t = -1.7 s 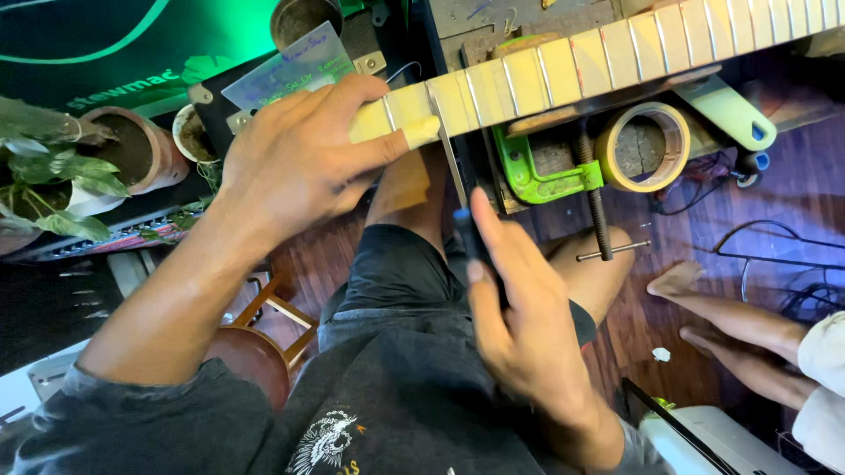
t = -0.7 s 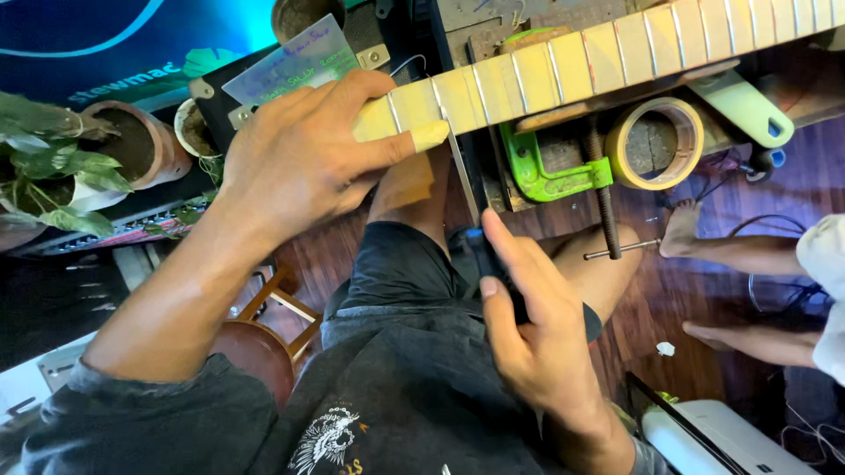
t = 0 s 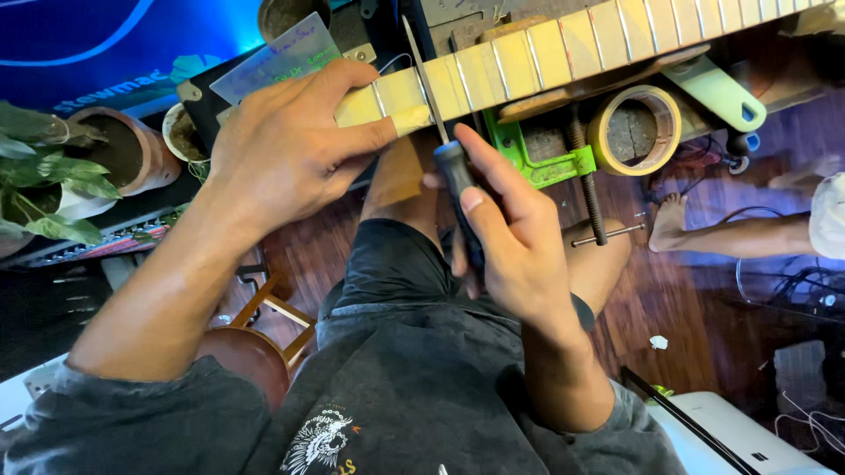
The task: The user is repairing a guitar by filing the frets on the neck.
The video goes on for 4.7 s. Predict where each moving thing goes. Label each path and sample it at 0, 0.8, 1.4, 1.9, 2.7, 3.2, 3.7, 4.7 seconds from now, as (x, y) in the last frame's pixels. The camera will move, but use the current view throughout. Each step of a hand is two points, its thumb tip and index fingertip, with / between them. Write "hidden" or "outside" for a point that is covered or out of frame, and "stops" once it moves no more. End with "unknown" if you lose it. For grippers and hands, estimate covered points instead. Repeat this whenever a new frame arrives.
fret file with black and blue handle: (448, 149) (469, 213) (458, 199) (465, 218) (453, 177) (472, 225) (457, 214) (436, 140)
left hand: (377, 146)/(392, 130) (384, 139)/(388, 130) (368, 152)/(394, 129) (375, 151)/(389, 127) (371, 143)/(383, 126) (378, 137)/(370, 119) (388, 131)/(381, 132) (367, 144)/(391, 116)
right hand: (470, 200)/(467, 136) (486, 255)/(486, 192) (470, 245)/(471, 178) (482, 256)/(481, 191) (476, 223)/(467, 162) (495, 265)/(487, 205) (468, 272)/(464, 207) (432, 234)/(442, 143)

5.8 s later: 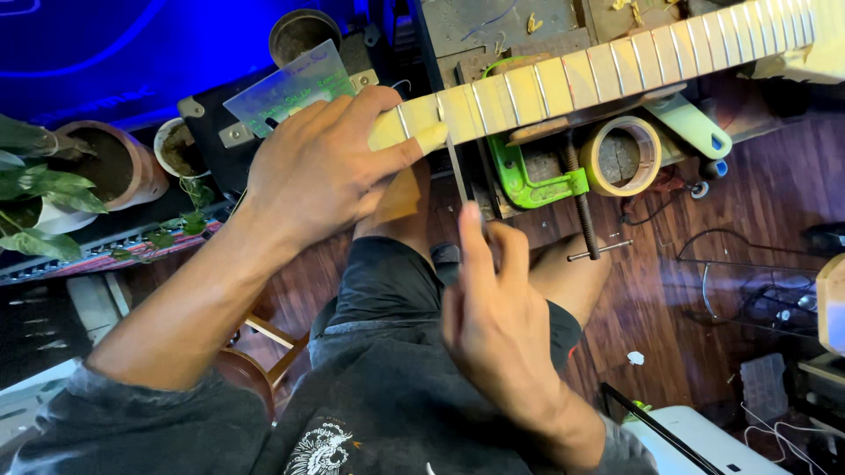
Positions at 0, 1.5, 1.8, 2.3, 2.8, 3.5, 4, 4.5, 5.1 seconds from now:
fret file with black and blue handle: (467, 210) (468, 217) (459, 170) (469, 220) (477, 194) (484, 214) (469, 172) (469, 172) (482, 214)
left hand: (385, 167)/(411, 143) (389, 156)/(407, 130) (379, 164)/(407, 131) (392, 153)/(407, 130) (393, 154)/(406, 133) (383, 162)/(405, 137) (401, 160)/(405, 137) (395, 169)/(405, 140) (392, 161)/(396, 136)
right hand: (460, 273)/(472, 200) (459, 278)/(472, 201) (451, 251)/(468, 169) (460, 280)/(476, 198) (495, 238)/(496, 181) (512, 242)/(493, 190) (500, 212)/(482, 163) (498, 221)/(483, 169) (506, 247)/(491, 197)

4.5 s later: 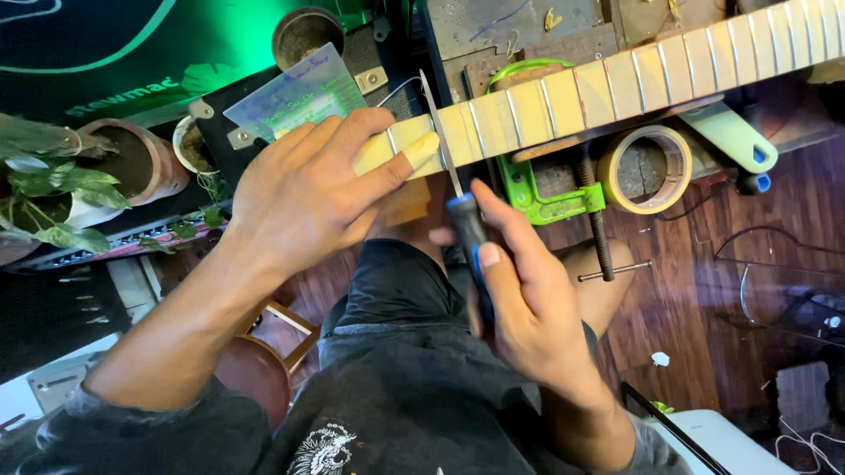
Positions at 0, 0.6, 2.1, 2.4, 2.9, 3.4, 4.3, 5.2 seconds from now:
fret file with black and blue handle: (461, 201) (474, 246) (472, 247) (476, 266) (482, 264) (470, 252) (531, 223) (525, 268)
left hand: (388, 189)/(396, 162) (384, 182)/(386, 158) (390, 182)/(407, 172) (396, 180)/(398, 170) (401, 180)/(403, 155) (403, 181)/(388, 177) (394, 182)/(391, 132) (377, 186)/(410, 162)
right hand: (489, 256)/(477, 196) (497, 284)/(485, 225) (498, 291)/(490, 231) (501, 308)/(493, 248) (500, 301)/(498, 241) (477, 308)/(480, 247) (524, 278)/(558, 216) (526, 320)/(551, 258)

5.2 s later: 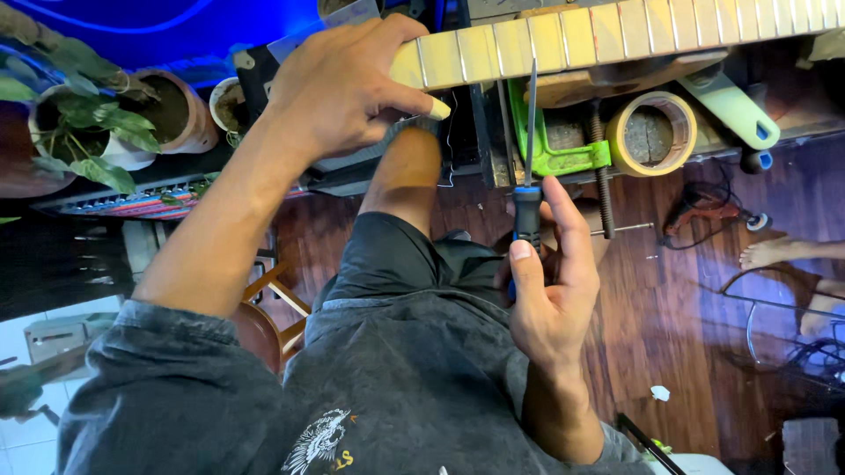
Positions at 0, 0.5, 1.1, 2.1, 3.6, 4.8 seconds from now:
fret file with black and blue handle: (527, 191) (509, 202) (443, 196) (428, 106) (441, 144) (430, 116)
left hand: (397, 120)/(430, 95) (386, 79)/(384, 68) (384, 115)/(383, 96) (380, 116)/(399, 91) (377, 124)/(396, 98) (381, 128)/(397, 98)
right hand: (523, 241)/(553, 184) (510, 252)/(533, 193) (443, 246)/(456, 185) (419, 182)/(438, 102) (430, 221)/(444, 143) (431, 184)/(442, 107)

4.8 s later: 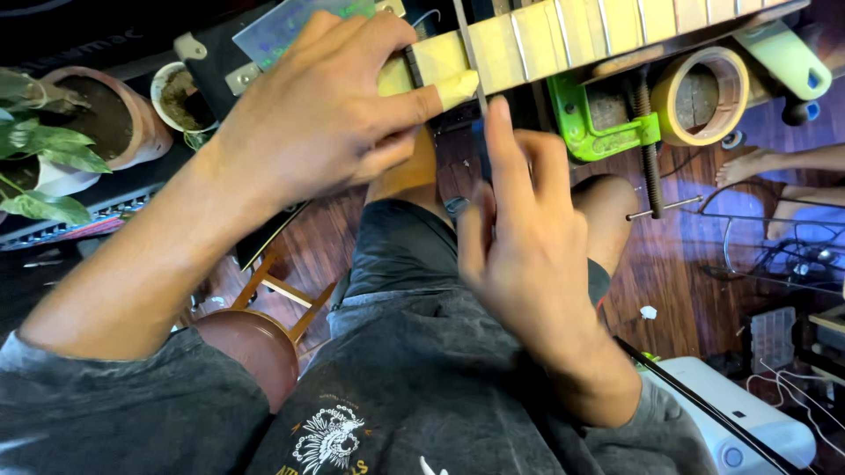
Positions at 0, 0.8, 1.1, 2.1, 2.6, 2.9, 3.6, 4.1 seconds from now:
fret file with black and blue handle: (486, 123) (487, 116) (490, 122) (500, 183) (519, 220) (505, 211) (514, 213) (505, 178)
right hand: (490, 201)/(507, 114) (500, 201)/(510, 124) (501, 196)/(513, 124) (506, 241)/(513, 171) (528, 274)/(538, 218) (512, 269)/(523, 209) (525, 260)/(533, 199) (514, 226)/(522, 160)

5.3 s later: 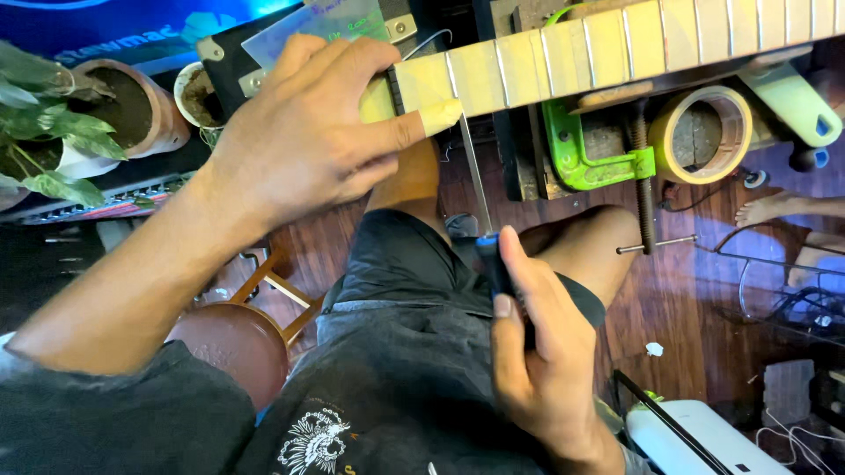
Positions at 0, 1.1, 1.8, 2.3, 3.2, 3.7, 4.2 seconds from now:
fret file with black and blue handle: (490, 240) (480, 200) (474, 139) (489, 202) (477, 166) (482, 213) (480, 229)
left hand: (395, 156)/(420, 114) (394, 154)/(417, 119) (391, 157)/(409, 120) (391, 159)/(407, 122) (395, 138)/(408, 112) (401, 157)/(413, 127) (398, 155)/(412, 126)
right hand: (504, 286)/(507, 221) (502, 262)/(505, 194) (512, 200)/(499, 137) (525, 247)/(510, 184) (511, 203)/(495, 139) (511, 260)/(502, 199) (503, 268)/(500, 202)

